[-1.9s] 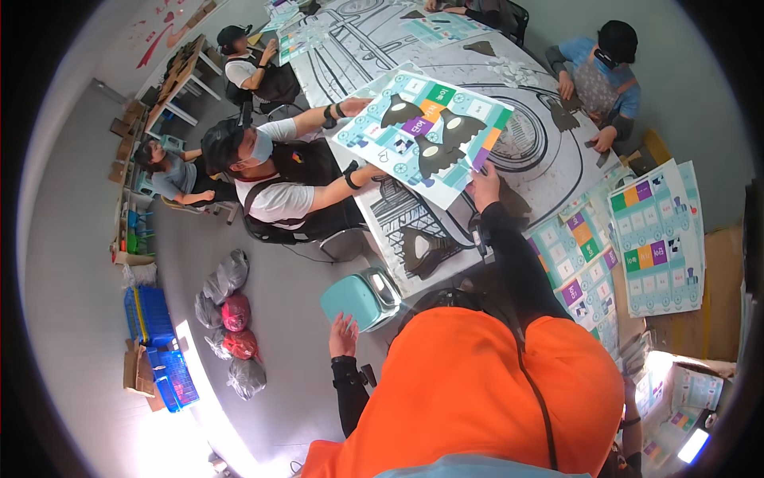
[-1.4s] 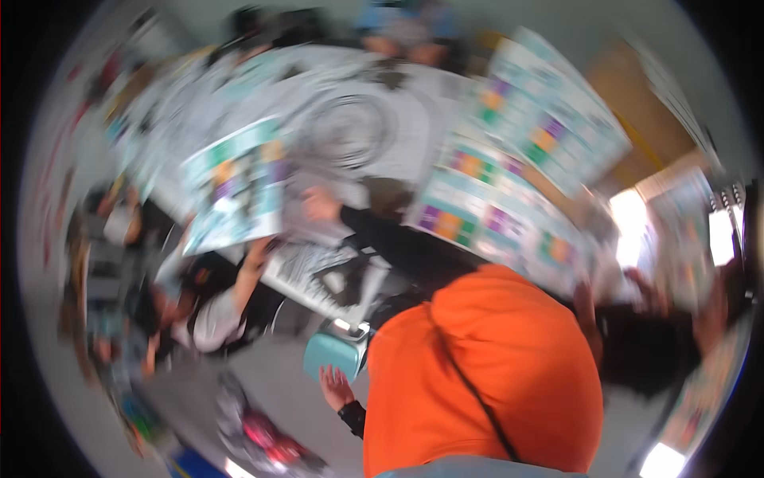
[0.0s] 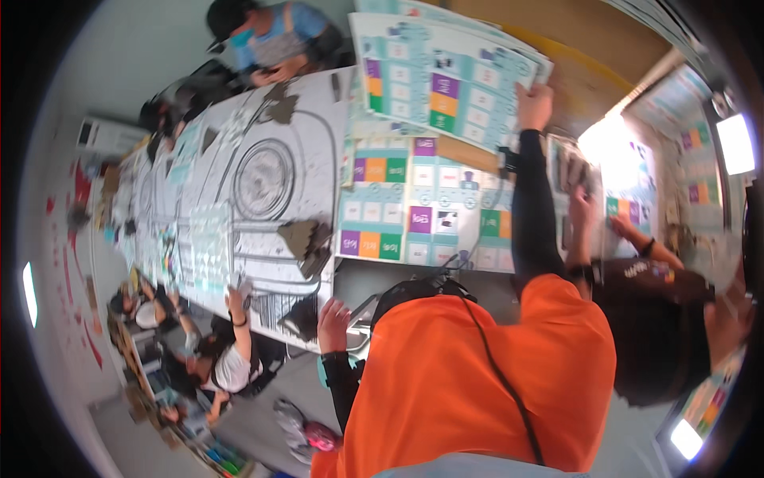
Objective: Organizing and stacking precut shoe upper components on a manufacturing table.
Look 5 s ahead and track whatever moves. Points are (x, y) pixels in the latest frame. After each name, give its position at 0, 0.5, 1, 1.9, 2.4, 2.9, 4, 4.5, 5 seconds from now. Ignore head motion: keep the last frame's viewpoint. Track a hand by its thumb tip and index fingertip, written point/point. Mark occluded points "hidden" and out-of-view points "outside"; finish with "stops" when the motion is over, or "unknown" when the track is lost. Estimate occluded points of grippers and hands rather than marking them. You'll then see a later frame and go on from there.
train-print sheet: (442, 81) (441, 97) (406, 205) (404, 217) (397, 216) stops
stack of brown shoe uppers: (303, 241) (303, 241) (306, 238) (299, 241) (364, 283) (401, 260) (408, 260) (393, 251) (345, 277)
left hand: (331, 312)/(331, 301) (329, 293)/(329, 284) (301, 238)/(289, 251) (302, 239)/(292, 237) (360, 290)/(353, 262) (393, 267)/(397, 259) (403, 279)/(403, 263) (378, 258)/(381, 254) (337, 282)/(343, 276)
right hand: (513, 85)/(529, 88) (531, 97)/(534, 93) (477, 244)/(485, 234) (459, 270)/(461, 266) (383, 283)/(375, 270) (419, 263)/(427, 241) (419, 272)/(426, 259) (420, 261)/(415, 245) (415, 219)/(419, 207)

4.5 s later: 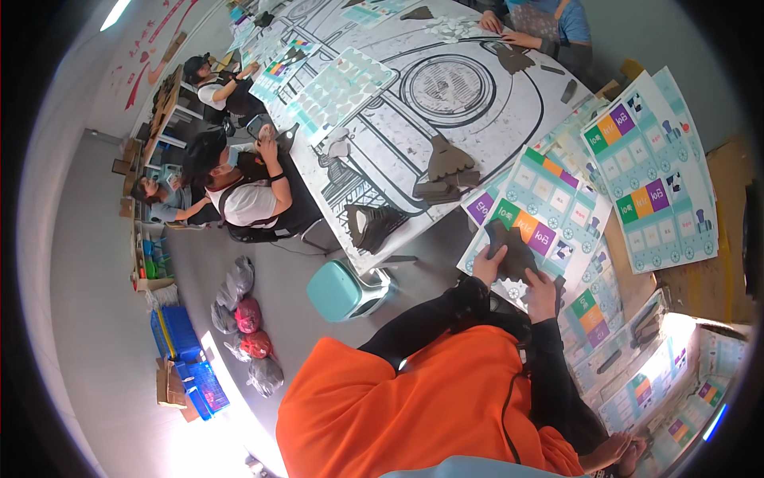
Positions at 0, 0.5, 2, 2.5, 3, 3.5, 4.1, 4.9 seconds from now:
stack of brown shoe uppers: (513, 253) (457, 230) (430, 231) (466, 247) (524, 243) (513, 225) (522, 225) (484, 227)
brown shoe upper piece: hidden (548, 250) (524, 268) stops
left hand: (504, 246)/(503, 246) (449, 227)/(454, 227) (420, 231)/(423, 231) (449, 235)/(459, 236) (516, 233)/(514, 239) (504, 215)/(500, 216) (521, 225)/(523, 223) (475, 224)/(478, 224)
right hand: (526, 283)/(533, 268) (556, 251)/(562, 246) (495, 277)/(499, 275) (511, 262)/(515, 261) (549, 266)/(549, 265) (578, 274)/(577, 274) (539, 261)/(543, 261) (551, 228)/(544, 219)

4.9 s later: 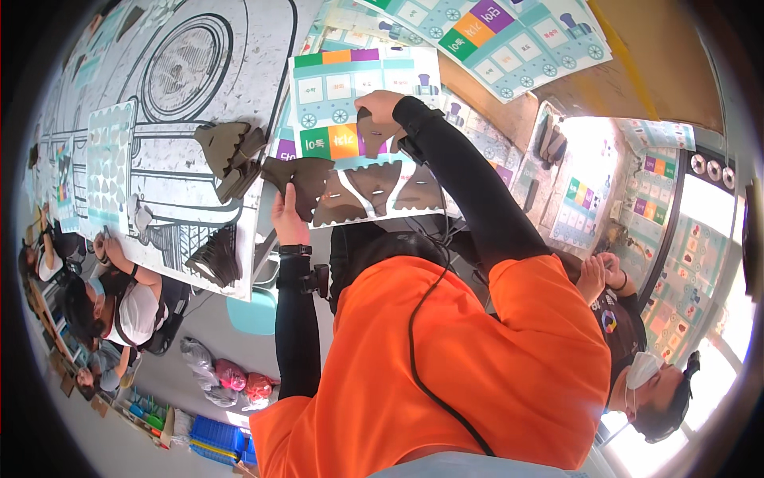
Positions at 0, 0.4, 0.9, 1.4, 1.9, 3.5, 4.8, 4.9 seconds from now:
stack of brown shoe uppers: (300, 179) (327, 162) (318, 164) (281, 144) (274, 162) (354, 97) (324, 88) (316, 91)
left hand: (288, 187)/(292, 181) (300, 172)/(314, 161) (303, 171)/(310, 169) (277, 155)/(282, 157) (255, 174)/(262, 169) (335, 100)/(341, 98) (300, 91)/(294, 81) (290, 99)/(284, 89)
right hand: (374, 117)/(361, 112) (343, 118)/(341, 105) (342, 167)/(344, 158) (351, 144)/(352, 141) (354, 153)/(357, 156) (378, 97)/(385, 95) (377, 55)/(374, 42) (389, 58)/(389, 45)

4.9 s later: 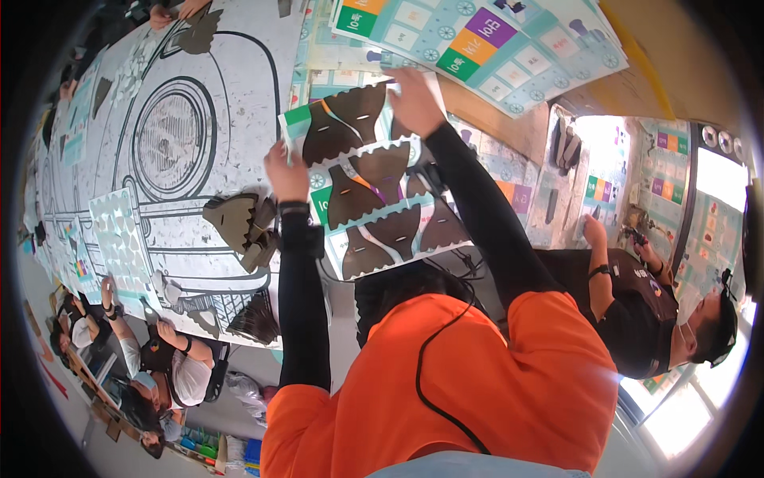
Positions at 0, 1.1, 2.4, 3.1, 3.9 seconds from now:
train-print sheet: (375, 176) (382, 166) (396, 179) (458, 253) hidden
stack of brown shoe uppers: (326, 136) (334, 112) (379, 109) (552, 147) hidden
brown shoe upper piece: (442, 228) (447, 226) (468, 241) (568, 350) hidden
brown shoe upper piece: (395, 229) (388, 210) (409, 223) (482, 310) hidden
brown shoe upper piece: (364, 255) (358, 245) (376, 258) (436, 381) hidden
brown shoe upper piece: (418, 182) (443, 172) (461, 190) (580, 317) hidden
brown shoe upper piece: (382, 168) (389, 162) (411, 185) (505, 334) hidden
brown shoe upper piece: (350, 198) (353, 188) (371, 213) (440, 402) hidden
brown shoe upper piece: (402, 123) (462, 139) (482, 178) hidden hidden
brown shoe upper piece: (359, 110) (374, 98) hidden hidden hidden
left hand: (301, 150)/(292, 139) (315, 249)/(315, 236) (337, 266)/(338, 256) (317, 279)/(326, 264) (308, 273)/(317, 260)
right hand: (399, 93)/(397, 79) (458, 227)/(455, 223) (420, 247)/(424, 234) (492, 312)/(494, 297) (672, 412)/(682, 405)

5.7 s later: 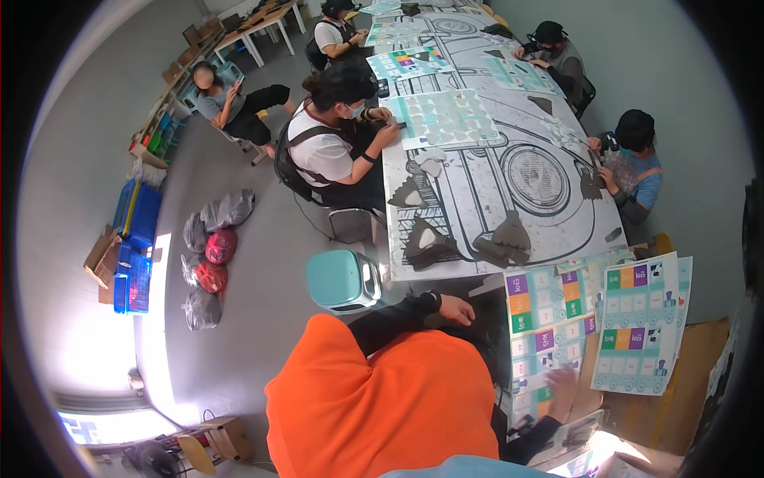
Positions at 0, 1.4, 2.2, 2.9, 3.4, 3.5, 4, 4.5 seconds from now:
train-print sheet: (637, 325) (637, 325) (637, 325) (634, 335) (612, 344) (596, 335) (538, 325) (545, 318)
left hand: (470, 323)/(473, 319) (456, 320)/(472, 317) (461, 291)/(463, 286) (492, 302)/(491, 298) (497, 287)/(497, 282) (494, 268)/(495, 260) (502, 239)/(490, 225) (510, 235)/(503, 225)
right hand: (561, 380)/(564, 370) (469, 408)/(467, 409) (570, 382)/(572, 380) (622, 388)/(624, 397) (580, 401)/(582, 401) (562, 396)/(564, 396) (487, 373)/(488, 371) (495, 369)/(491, 369)

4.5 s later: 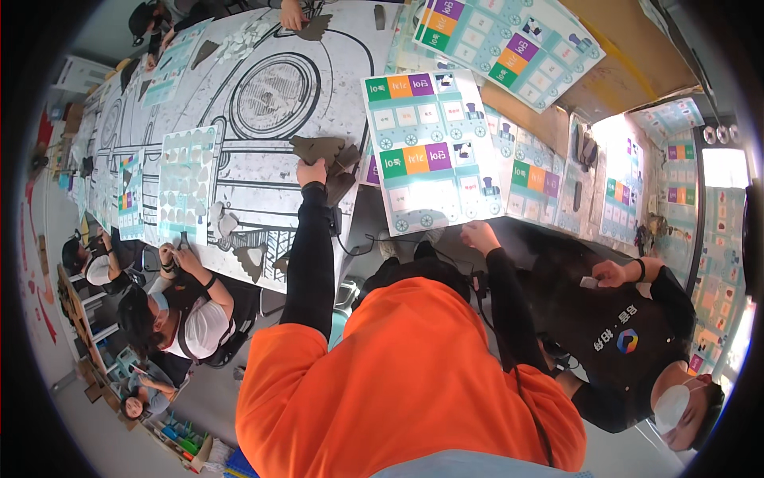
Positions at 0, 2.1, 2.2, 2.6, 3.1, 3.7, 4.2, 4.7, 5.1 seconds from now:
stack of brown shoe uppers: (318, 149) (414, 198) (413, 201) (390, 205) (377, 196) (454, 196) (441, 195) (373, 212) (378, 212)
narrow gray strip bundle: hidden hidden hidden (413, 90) (360, 35) stops
left hand: (322, 159)/(308, 161) (394, 211)/(399, 197) (396, 208)/(396, 195) (377, 214)/(371, 204) (363, 210)/(360, 203) (433, 196)/(428, 182) (422, 196)/(417, 189) (357, 216)/(349, 210) (362, 216)/(357, 211)
right hand: (465, 225)/(463, 225) (624, 273)/(618, 261) (619, 260)/(614, 249) (413, 94)/(410, 94) (382, 67)/(387, 67) (477, 202)/(469, 206) (479, 195)/(478, 197) (495, 201)/(497, 201) (490, 214)/(488, 212)

